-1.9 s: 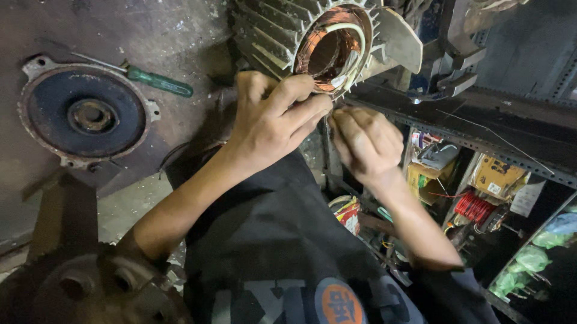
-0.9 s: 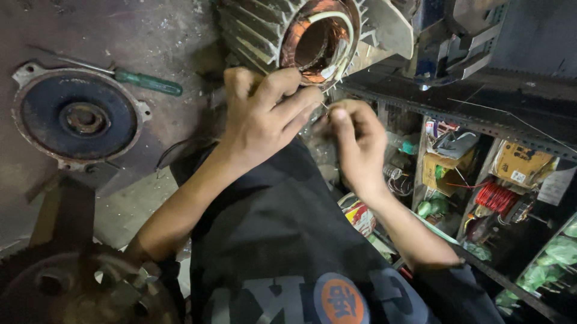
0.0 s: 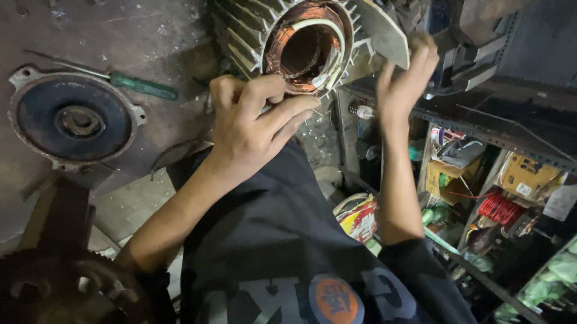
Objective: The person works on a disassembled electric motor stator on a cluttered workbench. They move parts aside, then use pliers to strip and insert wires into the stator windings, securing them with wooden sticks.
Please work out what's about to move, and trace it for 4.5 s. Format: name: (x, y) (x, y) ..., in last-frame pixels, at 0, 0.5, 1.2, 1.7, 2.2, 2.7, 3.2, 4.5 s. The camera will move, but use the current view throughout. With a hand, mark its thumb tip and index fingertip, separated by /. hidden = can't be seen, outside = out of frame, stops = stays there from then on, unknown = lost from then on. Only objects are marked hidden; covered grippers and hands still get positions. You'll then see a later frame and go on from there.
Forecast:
dark-handled cutting pliers: hidden hidden (326, 142) (320, 141) (365, 119) (389, 55) (414, 28) (380, 45)
cream insulation sleeve: hidden hidden hidden hidden hidden (364, 31) (363, 16) (340, 40)
left hand: (304, 114)/(313, 102) (312, 121)/(314, 115) (311, 119)/(314, 113) (303, 121)/(308, 113) (296, 117)/(302, 105) (305, 102)/(299, 88) (369, 50)/(366, 35) (338, 55)/(337, 52)
right hand: (389, 60)/(401, 41) (393, 53)/(402, 40) (312, 148)/(324, 131) (308, 143)/(321, 134) (354, 129)/(342, 131) (388, 70)/(383, 70) (411, 45)/(398, 48) (382, 56)/(377, 64)

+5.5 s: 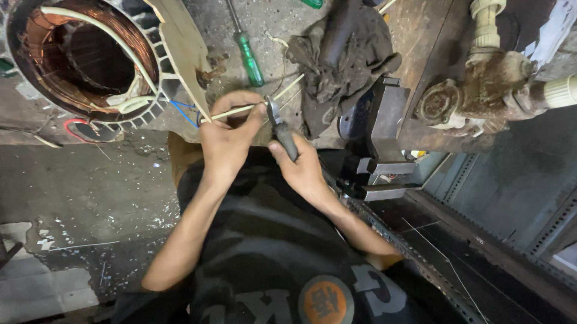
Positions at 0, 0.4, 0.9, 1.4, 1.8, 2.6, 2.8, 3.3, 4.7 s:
dark-handled cutting pliers: (282, 132) (283, 136) (309, 98) stops
cream insulation sleeve: (239, 110) (244, 115) (241, 154) (258, 156) (266, 163) (281, 189) (280, 209) (333, 226) (326, 237)
short cream sleeve offcut: (288, 86) (290, 89) (270, 101) stops
red lead wire: (69, 126) (69, 126) (69, 126) (69, 126) (69, 126) (111, 183) (197, 205) outside outside
left hand: (262, 109)/(258, 100) (274, 113)/(272, 108) (241, 156)/(244, 145) (251, 173)/(251, 167) (167, 137)/(141, 126) (206, 184)/(217, 182) (241, 231)/(240, 208) (284, 266)/(295, 259) (278, 271)/(270, 268)
right hand: (272, 145)/(279, 148) (277, 141)/(271, 153) (294, 117)/(313, 102) (258, 167)/(247, 157) (263, 156)/(257, 154) (267, 192)/(259, 187) (269, 214)/(259, 210) (331, 234)/(318, 231) (321, 253)/(302, 249)

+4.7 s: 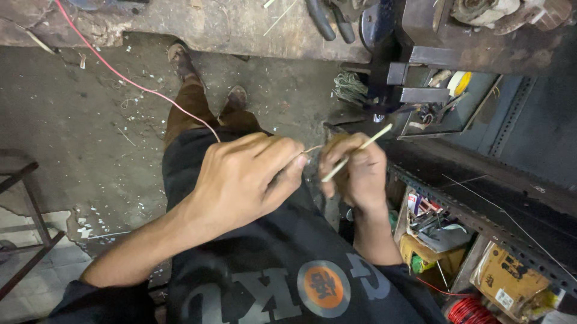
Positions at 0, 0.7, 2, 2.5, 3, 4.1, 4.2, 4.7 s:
cream insulation sleeve: (358, 152) (368, 137) (347, 103) (373, 178) (348, 127) (344, 129) (345, 132) (343, 126)
left hand: (301, 161)/(291, 157) (296, 143)/(286, 123) (264, 153)/(275, 130) (273, 152)/(270, 136) (264, 141)/(251, 123) (267, 148)/(259, 126) (266, 146)/(263, 119) (260, 129)/(260, 129)
right hand: (353, 154)/(330, 158) (326, 137)/(334, 126) (312, 142)/(302, 129) (308, 137)/(314, 120) (306, 137)/(309, 124) (304, 138)/(310, 125) (304, 139)/(311, 125) (302, 138)/(306, 127)

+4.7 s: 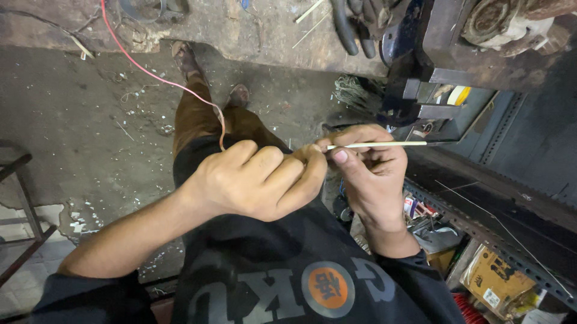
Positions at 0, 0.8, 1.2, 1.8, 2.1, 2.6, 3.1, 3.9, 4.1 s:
cream insulation sleeve: (377, 144) (376, 149) (369, 136) (364, 132) (369, 145) (374, 156) (359, 156) (350, 153) (387, 168)
red lead wire: (171, 84) (166, 89) (171, 79) (166, 84) (174, 89) (176, 108) (146, 143) (170, 134) (198, 110)
left hand: (309, 146)/(310, 147) (296, 158)/(290, 133) (305, 143)/(294, 129) (300, 144)/(295, 131) (308, 153)/(299, 126) (309, 161)/(307, 143) (308, 158)/(304, 145) (310, 166)/(310, 138) (365, 181)/(360, 167)
right hand: (337, 152)/(341, 143) (331, 157)/(332, 146) (332, 146)/(339, 136) (332, 139)/(335, 126) (336, 149)/(340, 140) (342, 160)/(343, 150) (328, 157)/(331, 147) (402, 168)/(377, 142) (415, 176)/(391, 157)

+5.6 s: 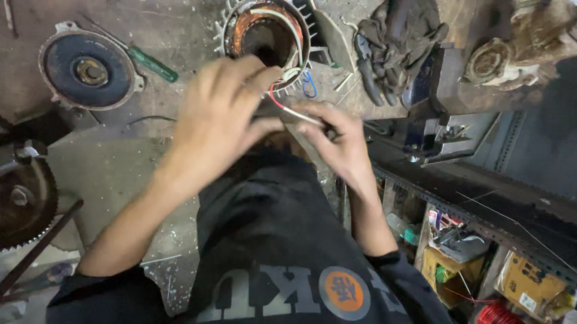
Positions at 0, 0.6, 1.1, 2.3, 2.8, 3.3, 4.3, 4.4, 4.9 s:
cream insulation sleeve: (305, 117) (300, 116) (293, 110) (306, 95) (299, 96) (291, 97) (290, 95) (295, 98) (289, 98)
red lead wire: (275, 100) (276, 99) (272, 100) (289, 93) (283, 94) (287, 93) (285, 96) stops
left hand: (276, 122)/(273, 74) (263, 103)/(271, 85) (263, 107)/(270, 90) (268, 97)/(265, 93) unknown
right hand: (298, 128)/(298, 102) (279, 114)/(295, 78) (278, 111)/(280, 98) (309, 101)/(307, 90) (297, 105)/(291, 93) (302, 102)/(298, 95) (299, 100)/(296, 96) (299, 105)/(295, 94) (290, 102)/(300, 106)

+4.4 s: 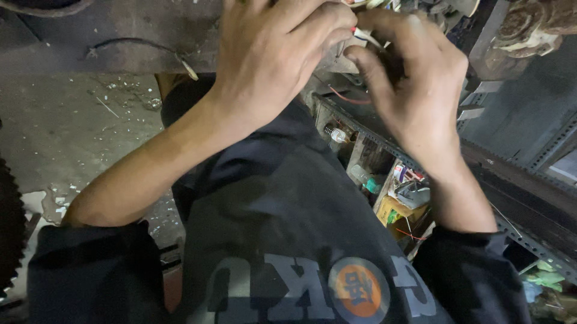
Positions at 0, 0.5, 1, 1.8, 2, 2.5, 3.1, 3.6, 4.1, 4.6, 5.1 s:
cream insulation sleeve: (368, 38) (354, 35) (358, 54) (354, 51) (350, 54) (358, 45) (370, 32) (360, 34) (366, 22) (357, 17) (366, 20)
red lead wire: (352, 31) (347, 35) (351, 50) (340, 98) (338, 98) (343, 93) (358, 82) (355, 77) (357, 69) (360, 65) (363, 65)
left hand: (322, 40)/(335, 28) (333, 39)/(335, 24) (338, 51)/(343, 39) (331, 44)/(336, 31) (335, 49)/(337, 32) (336, 51)/(346, 38) (343, 21)/(344, 6) (340, 27)/(345, 8) (344, 29)/(344, 10) (323, 32)/(329, 9) (344, 15)/(339, 1)
right hand: (368, 49)/(373, 31) (357, 42)/(364, 49) (354, 64)/(373, 58) (353, 62)/(372, 61) (349, 61)/(368, 65) (353, 59)/(367, 60) (363, 39)/(382, 31) (363, 47)/(377, 44) (370, 28)/(382, 18) stops

